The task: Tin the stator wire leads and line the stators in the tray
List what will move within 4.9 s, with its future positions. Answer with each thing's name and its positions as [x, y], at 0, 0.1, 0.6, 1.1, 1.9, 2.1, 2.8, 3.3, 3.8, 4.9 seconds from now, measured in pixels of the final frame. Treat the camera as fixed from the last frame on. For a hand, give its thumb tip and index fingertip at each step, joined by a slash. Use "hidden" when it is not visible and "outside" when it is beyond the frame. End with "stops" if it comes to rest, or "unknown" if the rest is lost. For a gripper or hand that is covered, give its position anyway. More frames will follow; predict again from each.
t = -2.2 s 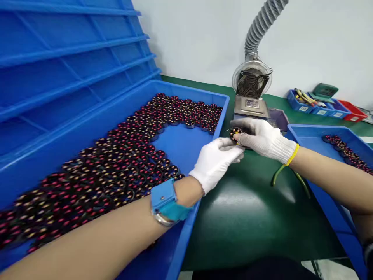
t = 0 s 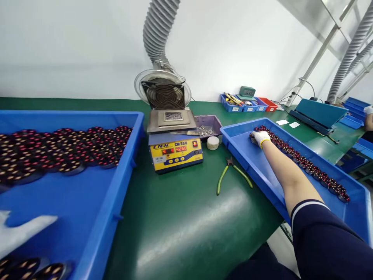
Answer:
black stator with red windings: hidden hidden hidden hidden [160, 203] [165, 204] [175, 179] [174, 172] [168, 176] [168, 179]

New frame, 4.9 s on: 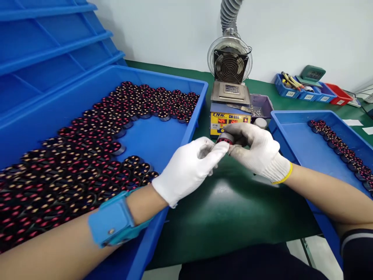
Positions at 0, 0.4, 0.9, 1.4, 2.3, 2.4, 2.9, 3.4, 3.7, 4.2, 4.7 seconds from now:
black stator with red windings: [225, 141] [224, 142] [241, 72] [232, 79] [217, 133] [219, 134] [238, 77] [237, 78] [240, 69] [226, 106] [228, 122]
left hand: [226, 149]/[216, 161] [227, 154]/[218, 161] [230, 158]/[215, 173] [231, 162]/[218, 176] [218, 143]/[215, 138] [217, 140]/[215, 137] [222, 140]/[220, 145] [223, 142]/[220, 149] [223, 143]/[221, 148] [220, 139]/[213, 131] [212, 152]/[213, 156]
right hand: [227, 144]/[224, 128] [227, 144]/[225, 128] [241, 78]/[240, 68] [235, 85]/[233, 77] [214, 136]/[209, 135] [216, 134]/[213, 133] [237, 83]/[239, 82] [236, 84]/[238, 80] [237, 76]/[239, 77] [224, 106]/[221, 99] [225, 124]/[224, 115]

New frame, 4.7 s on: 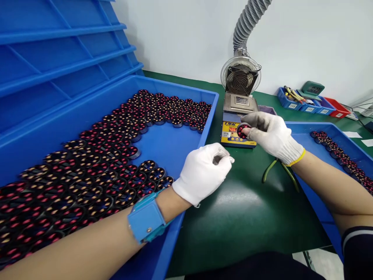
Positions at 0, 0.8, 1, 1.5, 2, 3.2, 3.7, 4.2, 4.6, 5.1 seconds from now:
black stator with red windings: [244, 131] [250, 95] [251, 90] [250, 89] [242, 123] [250, 92] [244, 131] [237, 140] [236, 142] [242, 129]
left hand: [228, 158]/[229, 162] [240, 165]/[235, 160] [240, 170]/[234, 164] [240, 170]/[235, 163] [237, 153]/[234, 147] [240, 159]/[237, 154] [231, 140]/[234, 148] [230, 146]/[233, 155] [236, 151]/[229, 157] [233, 154]/[226, 162]

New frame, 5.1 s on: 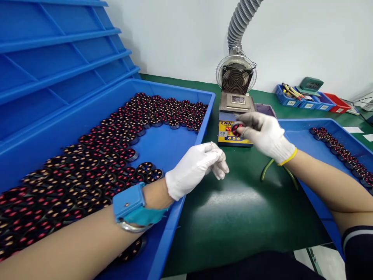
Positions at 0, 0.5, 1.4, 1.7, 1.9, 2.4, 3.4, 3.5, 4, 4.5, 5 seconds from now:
black stator with red windings: [237, 128] [236, 134] [232, 140] [230, 148] [229, 149] [225, 152] [220, 154] [224, 158] [219, 152] [220, 158] [220, 150]
left hand: [227, 154]/[221, 162] [220, 144]/[229, 154] [230, 148]/[226, 156] [217, 161]/[222, 163] [217, 153]/[216, 154] [235, 160]/[231, 141] [231, 159]/[219, 132] [229, 154]/[221, 141] [227, 163]/[220, 153] [224, 167]/[224, 144] [230, 157]/[225, 146]
right hand: [238, 131]/[236, 122] [236, 135]/[234, 125] [231, 141]/[228, 130] [228, 144]/[226, 144] [227, 146]/[222, 143] [223, 146]/[223, 130] [231, 152]/[224, 153] [233, 151]/[225, 152] [234, 155]/[230, 154] [234, 155]/[232, 159] [235, 156]/[231, 160]

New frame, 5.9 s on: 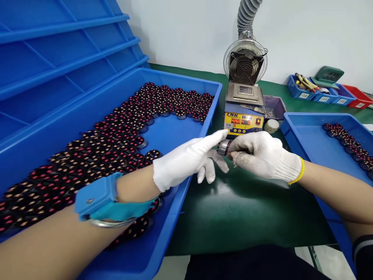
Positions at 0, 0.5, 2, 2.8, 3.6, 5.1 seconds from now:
black stator with red windings: [224, 147] [230, 153] [224, 149] [222, 147] [223, 154] [223, 155]
green-handled cutting pliers: [269, 170] [269, 170] [269, 170] hidden [249, 172] [250, 167]
left hand: [234, 134]/[230, 154] [234, 141]/[225, 144] [233, 151]/[228, 139] [235, 155]/[218, 148] [229, 158]/[229, 144] [233, 161]/[229, 147]
right hand: [237, 156]/[230, 161] [241, 147]/[236, 151] [240, 147]/[234, 150] [262, 158]/[274, 154] [247, 195]/[247, 157] [257, 182]/[239, 165]

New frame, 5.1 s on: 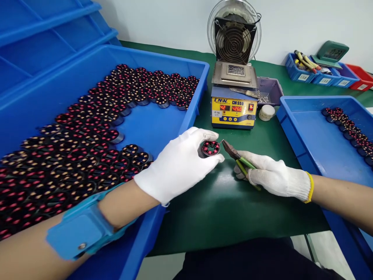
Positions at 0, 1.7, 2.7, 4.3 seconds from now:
black stator with red windings: [210, 149] [210, 150] hidden [344, 129]
green-handled cutting pliers: [240, 161] [244, 156] [251, 164] [251, 164]
left hand: [221, 155]/[217, 139] [219, 155]/[216, 140] [225, 153]/[222, 124] unknown
right hand: [249, 177]/[228, 159] [248, 168]/[236, 157] unknown

